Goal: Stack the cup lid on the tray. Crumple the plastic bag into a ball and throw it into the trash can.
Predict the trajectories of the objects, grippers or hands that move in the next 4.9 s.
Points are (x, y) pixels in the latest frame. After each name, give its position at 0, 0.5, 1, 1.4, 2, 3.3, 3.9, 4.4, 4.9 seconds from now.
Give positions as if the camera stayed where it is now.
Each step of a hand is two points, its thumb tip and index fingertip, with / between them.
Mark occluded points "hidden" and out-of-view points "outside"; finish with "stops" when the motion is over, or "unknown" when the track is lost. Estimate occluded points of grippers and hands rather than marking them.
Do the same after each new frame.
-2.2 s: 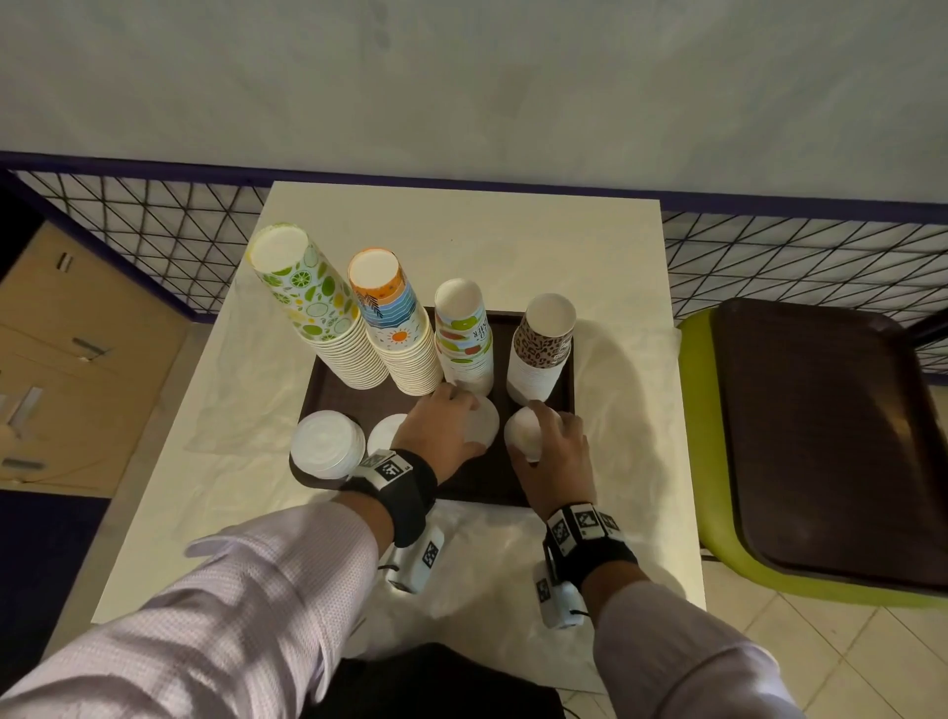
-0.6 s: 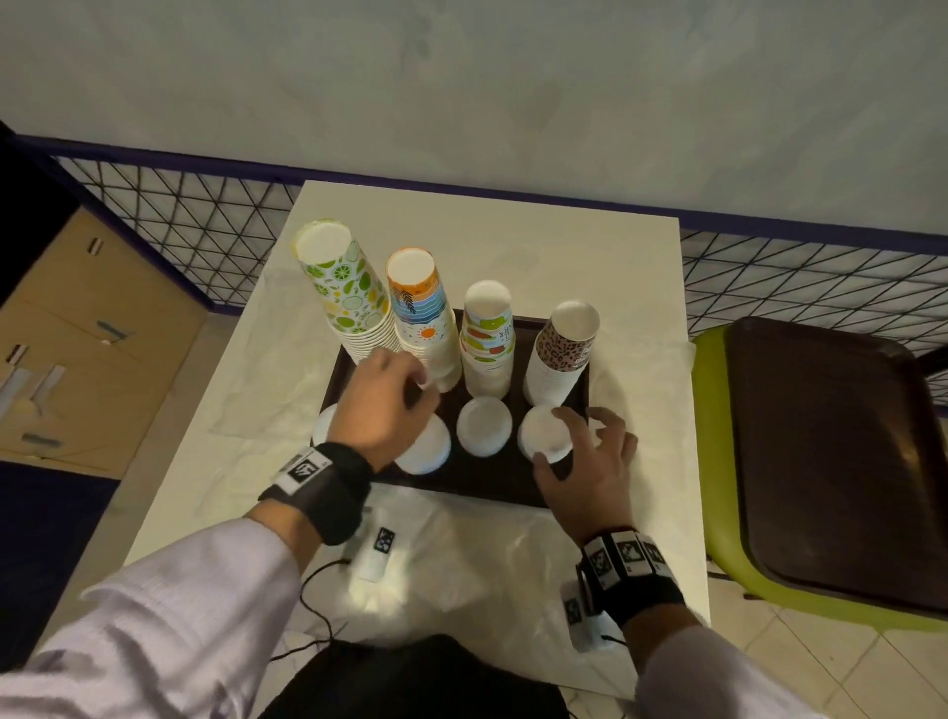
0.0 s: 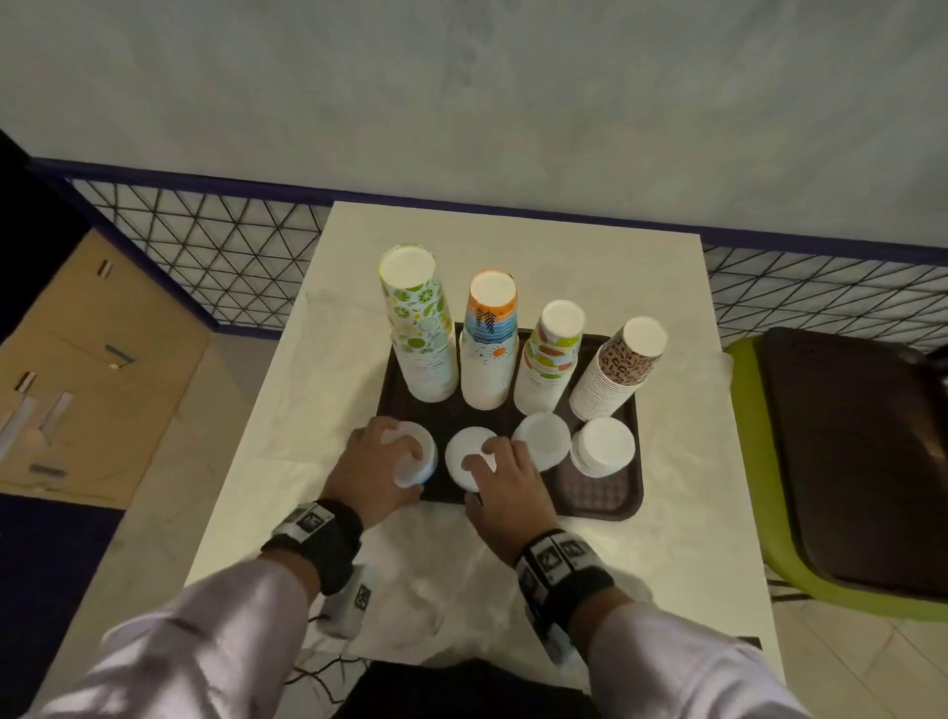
stack of large white lids: (412, 452) (413, 448) (416, 433) (417, 425) (414, 428) stops
stack of white lids: (471, 457) (468, 450) (470, 436) (471, 434) (473, 437) stops
left hand: (418, 494)/(416, 456) (406, 485)/(426, 458) (417, 465)/(434, 437) (417, 456)/(432, 427) (415, 457)/(419, 409) (425, 335)/(392, 274) (408, 343)/(364, 298) (585, 502)/(584, 489) (601, 513)/(603, 494)
right hand: (468, 496)/(465, 464) (474, 498)/(462, 466) (467, 472)/(461, 443) (467, 491)/(463, 454) (465, 485)/(463, 452) (487, 336)/(475, 269) (491, 329)/(490, 259) (733, 464)/(753, 441) (722, 505)/(742, 485)

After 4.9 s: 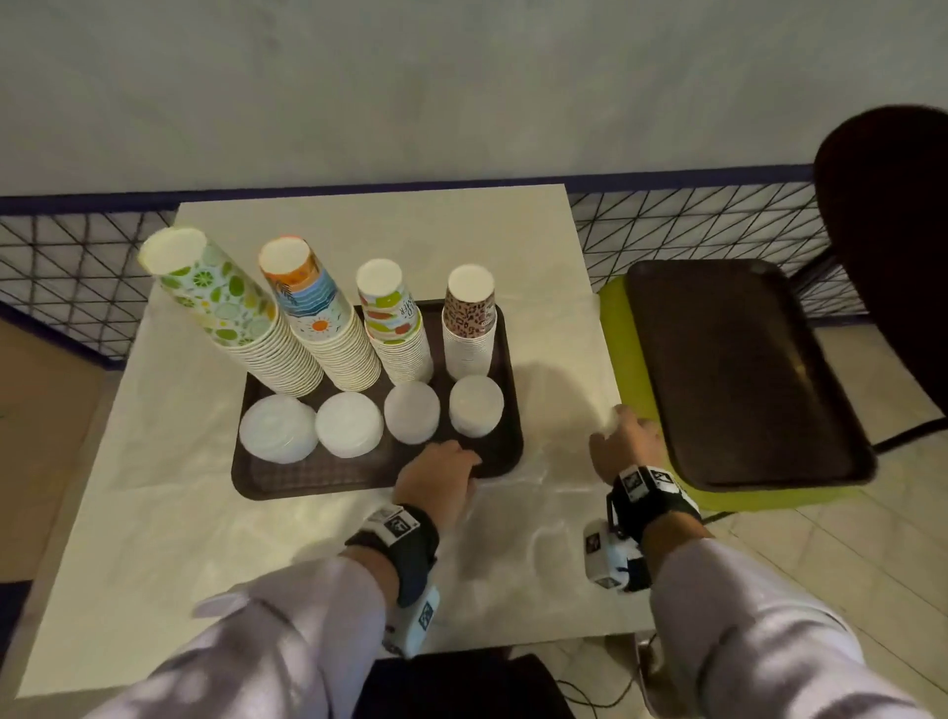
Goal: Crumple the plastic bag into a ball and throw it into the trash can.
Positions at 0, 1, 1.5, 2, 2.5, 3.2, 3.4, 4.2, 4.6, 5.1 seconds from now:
clear plastic bag: (570, 422) (602, 386) (649, 415) (562, 473) (593, 493) (570, 447) (547, 464) (473, 448) (356, 456) (218, 539)
left hand: (477, 471)/(481, 452) (477, 470)/(478, 466) (497, 503)/(491, 482) (466, 524)/(465, 512) (413, 487)/(423, 469) (564, 502)/(525, 379) (549, 455)/(531, 414) (456, 476)/(440, 468) (368, 482)/(356, 425) (203, 558)/(193, 578)
right hand: (597, 438)/(616, 416) (655, 357)/(663, 368) (652, 502)/(642, 467) (511, 610)/(511, 537) (552, 536)/(545, 538) (579, 472)/(567, 469) (552, 459)/(540, 464) (462, 454)/(448, 432) (368, 475)/(376, 453) (248, 533)/(245, 529)

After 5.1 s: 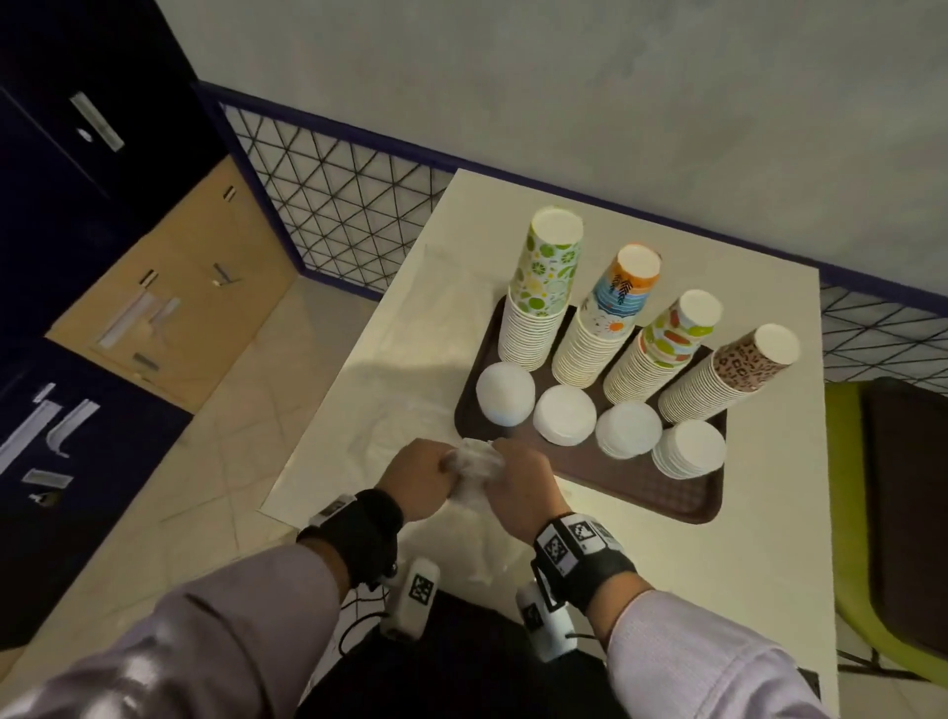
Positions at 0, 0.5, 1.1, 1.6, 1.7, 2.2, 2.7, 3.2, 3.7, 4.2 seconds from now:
clear plastic bag: (472, 467) (403, 466) (434, 498) (415, 480) (404, 455) (434, 427) (407, 452) (446, 418) (527, 381) (515, 347)
clear plastic bag: (430, 319) (430, 319) (430, 319) (430, 319) (430, 319) (430, 319) (401, 374) (517, 332) hidden hidden
left hand: (441, 474)/(444, 488) (391, 466)/(376, 476) (439, 508)/(434, 490) (413, 455)/(407, 449) (400, 433)/(380, 432) (421, 415)/(432, 380) (404, 432)/(378, 442) (442, 399)/(446, 398) (515, 385)/(540, 334) (504, 323)/(504, 284)
right hand: (491, 473)/(486, 468) (480, 531)/(471, 505) (433, 444)/(429, 446) (499, 464)/(488, 444) (496, 463)/(489, 444) (506, 470)/(491, 443) (509, 479)/(494, 441) (474, 401)/(470, 381) (535, 366)/(519, 343) (501, 354)/(531, 270)

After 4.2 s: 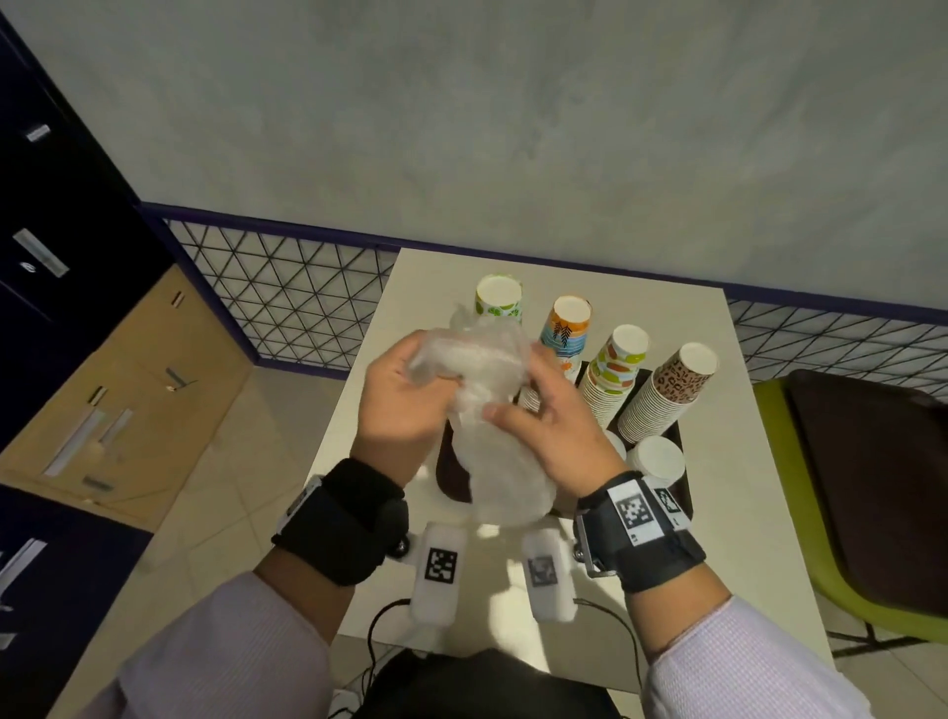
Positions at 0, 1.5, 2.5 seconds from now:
clear plastic bag: (486, 400) (666, 445) outside
left hand: (473, 381)/(467, 349) (654, 464)/(657, 448) outside
right hand: (475, 408)/(487, 334) (660, 448)/(652, 419) outside

